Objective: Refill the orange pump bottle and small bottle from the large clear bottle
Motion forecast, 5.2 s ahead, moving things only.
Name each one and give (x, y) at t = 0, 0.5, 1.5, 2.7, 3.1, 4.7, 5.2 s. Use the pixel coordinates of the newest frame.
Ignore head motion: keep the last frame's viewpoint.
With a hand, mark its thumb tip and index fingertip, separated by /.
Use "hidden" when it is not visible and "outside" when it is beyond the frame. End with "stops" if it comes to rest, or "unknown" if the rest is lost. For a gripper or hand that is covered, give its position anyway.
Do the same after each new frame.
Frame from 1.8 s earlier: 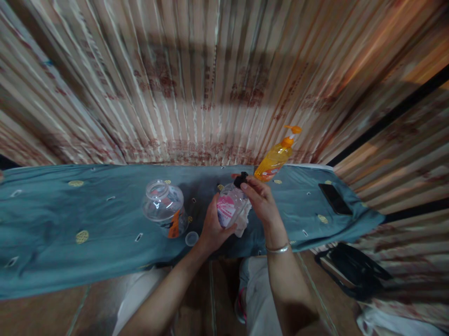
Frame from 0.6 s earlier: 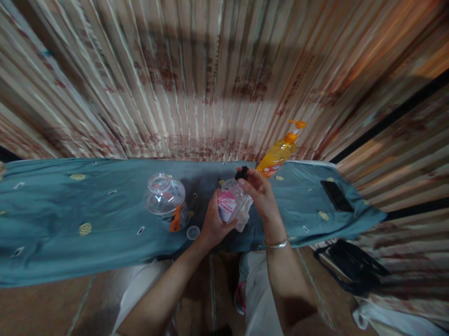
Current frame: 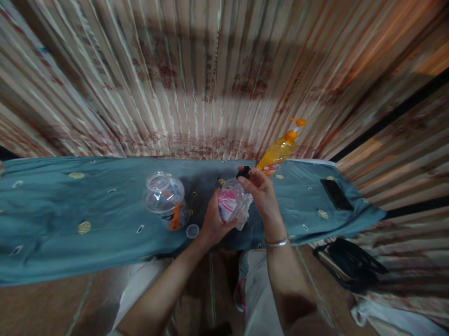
small clear bottle with pink label: (232, 199) (232, 200) (232, 199) (232, 199) (233, 198) (230, 215) (235, 207)
black bottle cap: (243, 173) (245, 173) (245, 173) (246, 173) (251, 171) (201, 213) (201, 213)
left hand: (236, 219)/(218, 189) (236, 219)/(219, 189) (235, 219)/(218, 189) (235, 220)/(219, 190) (235, 220)/(219, 190) (234, 246)/(216, 201) (242, 238)/(217, 195)
right hand: (238, 178)/(243, 175) (239, 178)/(244, 174) (240, 177)/(245, 175) (240, 177)/(243, 177) (250, 172)/(247, 172) (230, 206)/(233, 206) (221, 242)/(222, 222)

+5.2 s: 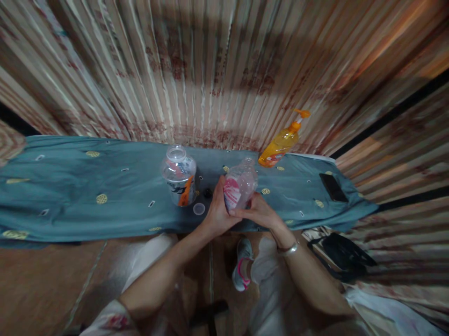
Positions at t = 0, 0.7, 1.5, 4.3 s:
small clear bottle with pink label: (240, 187) (257, 173) (248, 170) (247, 172)
large clear bottle with orange label: (180, 177) (180, 177) (183, 171) (202, 163)
left hand: (245, 214)/(224, 176) (190, 214)/(174, 199) (194, 193)/(179, 182) (180, 176)/(187, 168)
right hand: (227, 213)/(227, 200) (247, 179)/(252, 173) (238, 180)/(246, 175) (239, 180)/(244, 179)

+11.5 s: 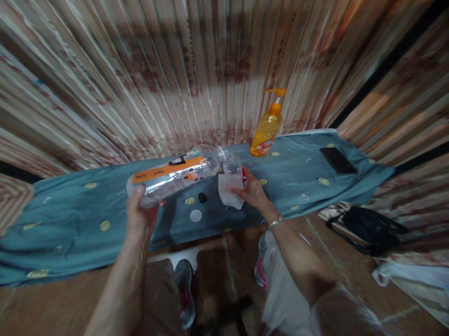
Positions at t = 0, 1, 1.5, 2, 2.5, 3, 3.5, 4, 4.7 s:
left hand: (145, 184)/(148, 176) (140, 181)/(149, 175) (155, 188)/(146, 169) (154, 185)/(143, 167) (156, 186)/(144, 167) (155, 185)/(143, 167) (154, 185)/(139, 164) stops

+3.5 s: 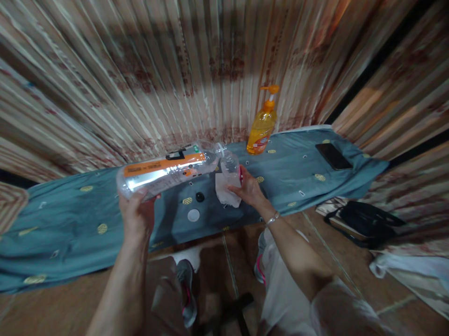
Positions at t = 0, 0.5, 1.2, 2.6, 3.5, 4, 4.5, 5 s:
left hand: (149, 186)/(133, 165) (148, 186)/(134, 165) (149, 187)/(131, 164) (151, 186)/(131, 164) (151, 186)/(129, 163) (151, 186)/(124, 161) stops

